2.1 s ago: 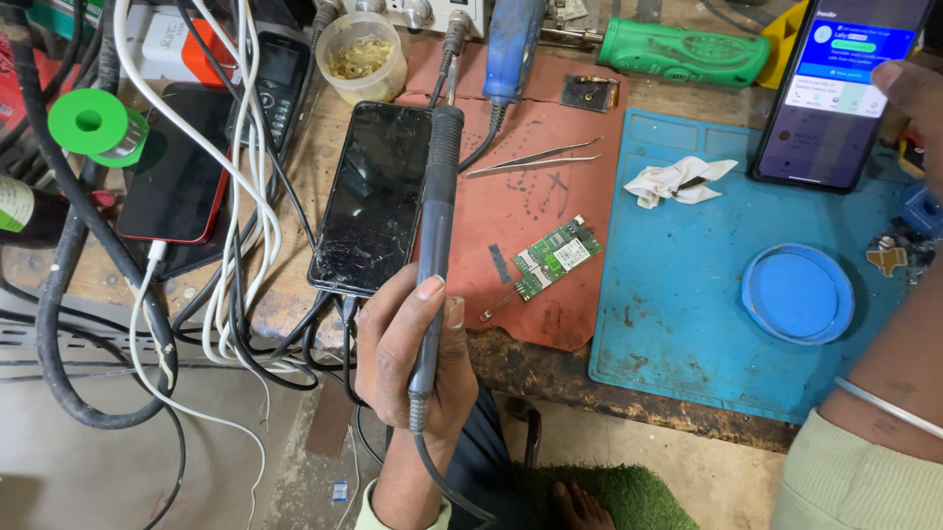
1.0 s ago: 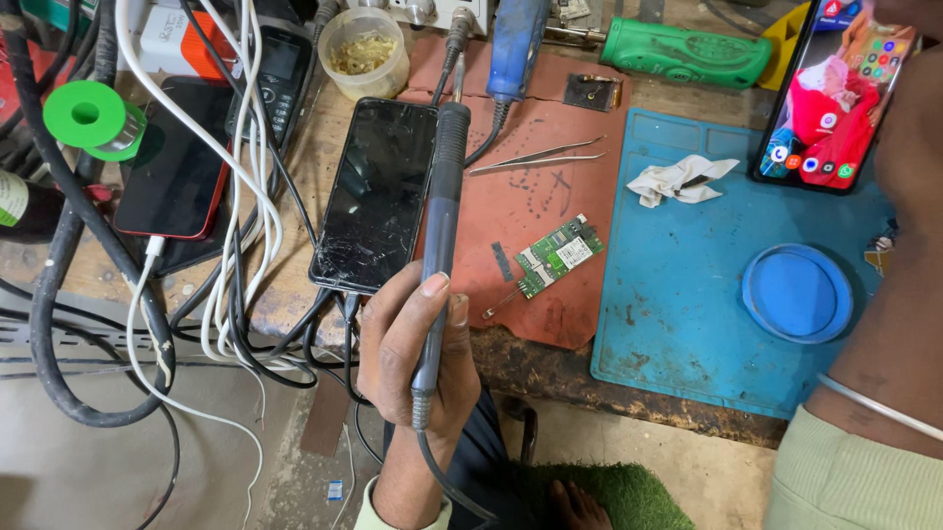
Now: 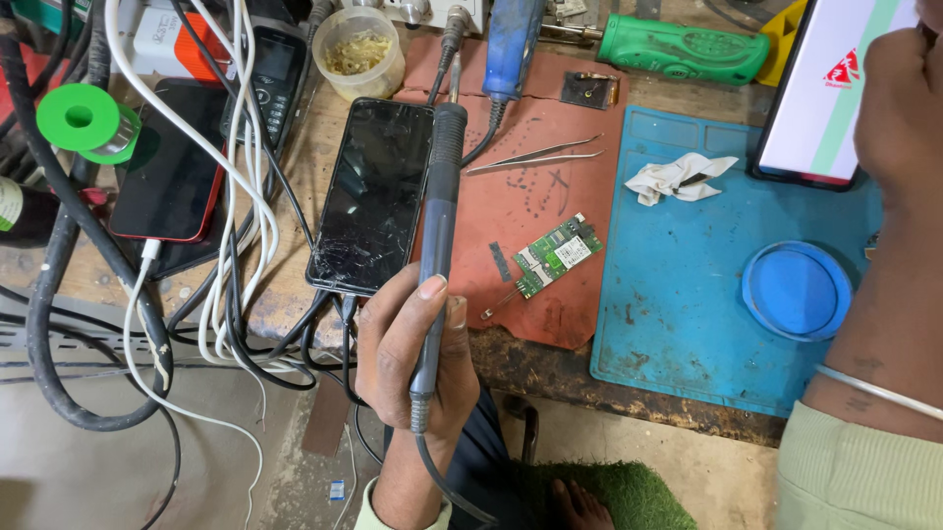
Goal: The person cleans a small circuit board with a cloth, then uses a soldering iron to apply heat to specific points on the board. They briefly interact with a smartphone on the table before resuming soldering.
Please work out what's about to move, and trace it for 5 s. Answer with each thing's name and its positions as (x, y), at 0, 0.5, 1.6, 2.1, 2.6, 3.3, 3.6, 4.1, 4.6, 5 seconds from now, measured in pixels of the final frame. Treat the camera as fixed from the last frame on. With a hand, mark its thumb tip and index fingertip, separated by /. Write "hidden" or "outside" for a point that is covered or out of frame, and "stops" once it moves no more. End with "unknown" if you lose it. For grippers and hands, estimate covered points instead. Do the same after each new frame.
grey and black soldering iron: (439, 211) (436, 210) (440, 211) (439, 212) (439, 211) (462, 245) (661, 347) (702, 450) (673, 463) (660, 455)
small green circuit board: (556, 255) (556, 255) (556, 255) (556, 255) (556, 255) (556, 255) (556, 255) (553, 270) (559, 276) (558, 278)
tiny component with thin wire leads: (488, 314) (488, 314) (488, 314) (488, 314) (488, 314) (488, 314) (488, 314) (510, 326) (531, 338) (531, 337)
left hand: (463, 301)/(431, 283) (460, 300)/(429, 283) (463, 299)/(432, 284) (464, 299)/(432, 284) (463, 298)/(431, 283) (489, 335)/(456, 325) (550, 409)/(509, 401) (509, 339)/(493, 321) (532, 354)/(517, 345) (533, 353)/(518, 346)
right hand: (899, 54)/(885, 33) (873, 71)/(877, 66) (832, 122)/(872, 125) (823, 124)/(860, 141) (827, 131)/(875, 143) (567, 287)/(539, 194) (587, 341)/(632, 322) (640, 373)/(675, 358) (608, 407)/(634, 381) (590, 406)/(622, 375)

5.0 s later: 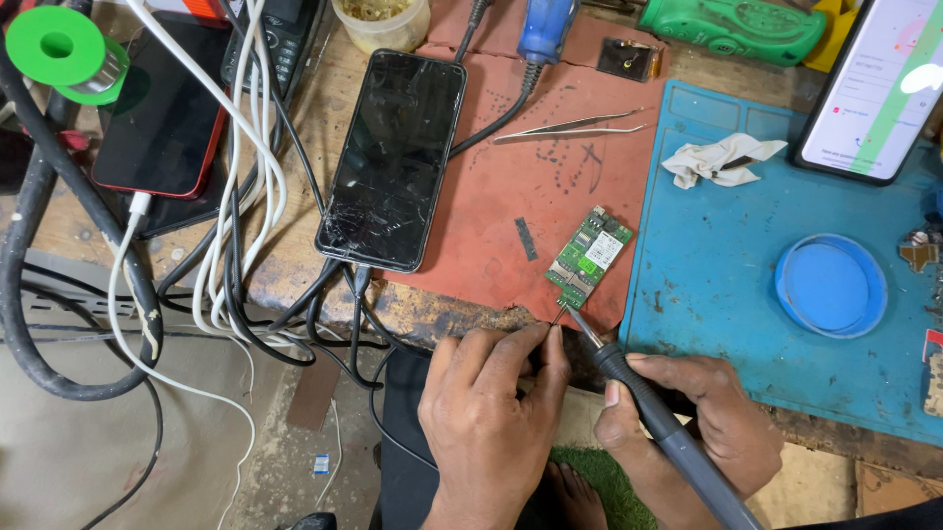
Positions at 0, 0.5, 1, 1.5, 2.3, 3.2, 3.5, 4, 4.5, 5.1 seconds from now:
left hand: (554, 337)/(540, 329) (554, 338)/(539, 327) (551, 352)/(529, 332) (549, 353)/(528, 335) (546, 353)/(526, 334) (542, 351)/(522, 333) stops

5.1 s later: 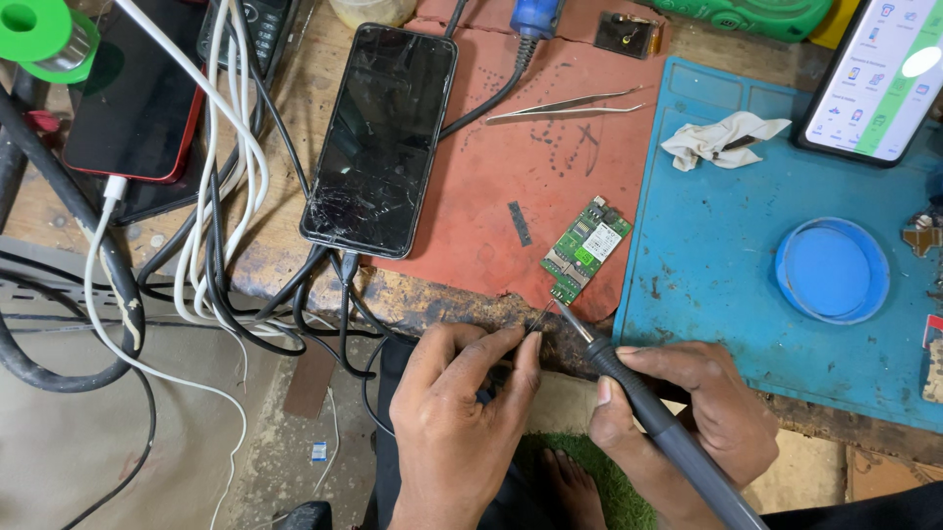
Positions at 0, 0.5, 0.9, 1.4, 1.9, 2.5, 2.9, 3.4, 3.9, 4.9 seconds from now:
grey and black soldering iron: (673, 440) (674, 442) (671, 441) (687, 445) (672, 444) (679, 441) (696, 443) (717, 429) (691, 391) (702, 438)
tiny component with thin wire leads: (538, 322) (537, 322) (538, 322) hidden hidden hidden hidden (527, 203) stops
left hand: (534, 344)/(515, 324) (533, 347)/(515, 324) (532, 346)/(514, 325) (531, 344)/(513, 323) (530, 339)/(517, 326) (532, 341)/(518, 327) (525, 255)/(504, 242) (548, 216)/(529, 189) (622, 409)/(733, 464) (520, 346)/(518, 308)
right hand: (605, 382)/(633, 352) (602, 387)/(631, 354) (602, 383)/(632, 352) (617, 382)/(644, 358) (600, 388)/(632, 354) (612, 381)/(642, 355) (635, 375)/(664, 357) (667, 359)/(704, 337) (652, 339)/(727, 282) (618, 388)/(646, 352)

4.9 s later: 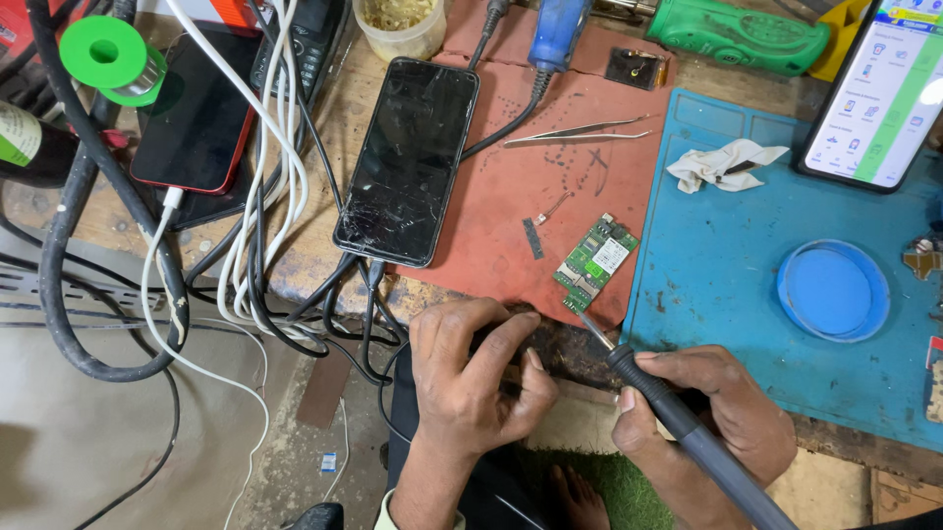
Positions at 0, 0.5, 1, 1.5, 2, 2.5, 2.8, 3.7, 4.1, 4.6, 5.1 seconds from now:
grey and black soldering iron: (704, 446) (695, 444) (695, 438) (701, 438) (698, 435) (696, 437) (695, 437) (687, 436) (689, 435) (699, 438) (691, 433)
right hand: (624, 397)/(650, 362) (615, 400)/(634, 358) (617, 396)/(631, 354) (623, 394)/(637, 352) (618, 391)/(635, 349) (615, 395)/(634, 350) (615, 394)/(635, 352) (610, 396)/(628, 349) (615, 395)/(632, 350) stops

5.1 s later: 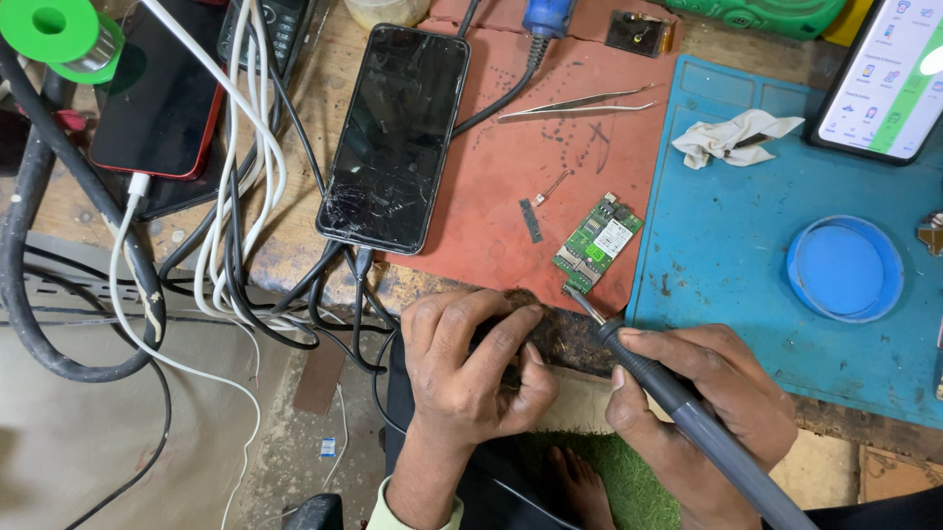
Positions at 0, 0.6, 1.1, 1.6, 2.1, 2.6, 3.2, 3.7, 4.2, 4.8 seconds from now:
grey and black soldering iron: (698, 423) (701, 422) (737, 430) (669, 402) (528, 242) (532, 246) (534, 249) (534, 248) (537, 245) (663, 372)
left hand: (528, 349)/(533, 311) (528, 348)/(532, 312) (527, 348)/(533, 314) (640, 461)/(700, 478) (550, 333)/(557, 318) (545, 331)/(556, 318) (546, 331)/(557, 319) (546, 331)/(560, 320) (546, 333)/(557, 319) (640, 481)/(674, 497)
right hand: (620, 378)/(640, 331) (619, 376)/(638, 332) (675, 354)/(711, 332) (635, 357)/(671, 325) outside/(925, 188) (941, 163)/(932, 119) (934, 162)/(901, 135) (909, 186)/(922, 148) (856, 185)/(942, 119) (598, 381)/(643, 345)

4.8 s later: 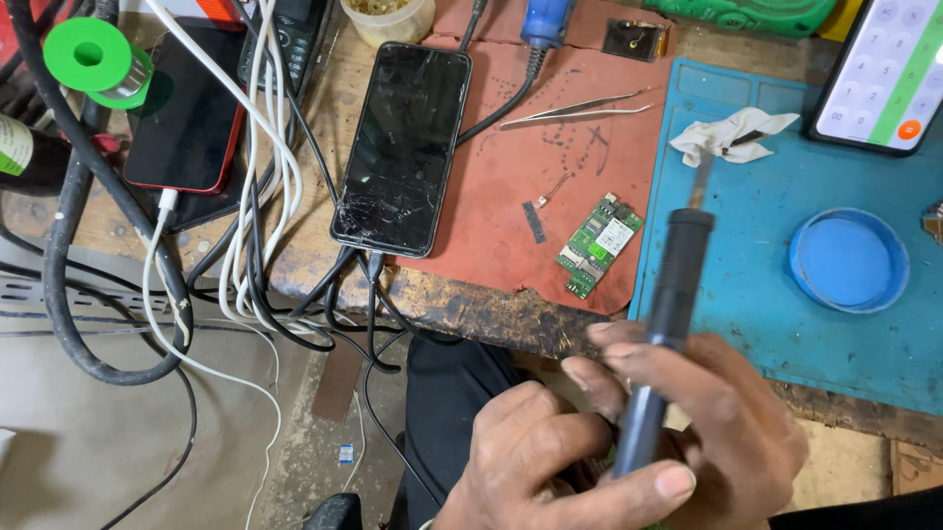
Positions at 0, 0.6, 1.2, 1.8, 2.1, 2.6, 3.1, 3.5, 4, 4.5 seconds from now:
grey and black soldering iron: (660, 361) outside (809, 466) (747, 443) (736, 437) (731, 437) (728, 434) (729, 432) (731, 434) (744, 436)
left hand: (643, 468)/(673, 479) (537, 317)/(531, 280) (546, 310)/(542, 260) (550, 337)/(574, 281) stops
right hand: (598, 371)/(639, 335) (665, 480)/(737, 467) (774, 399)/(797, 396) (649, 383)/(683, 356) (641, 380)/(674, 351) (639, 374)/(669, 344) (641, 370)/(670, 343) (638, 366)/(668, 340) (641, 370)/(672, 343) (648, 370)/(677, 343)

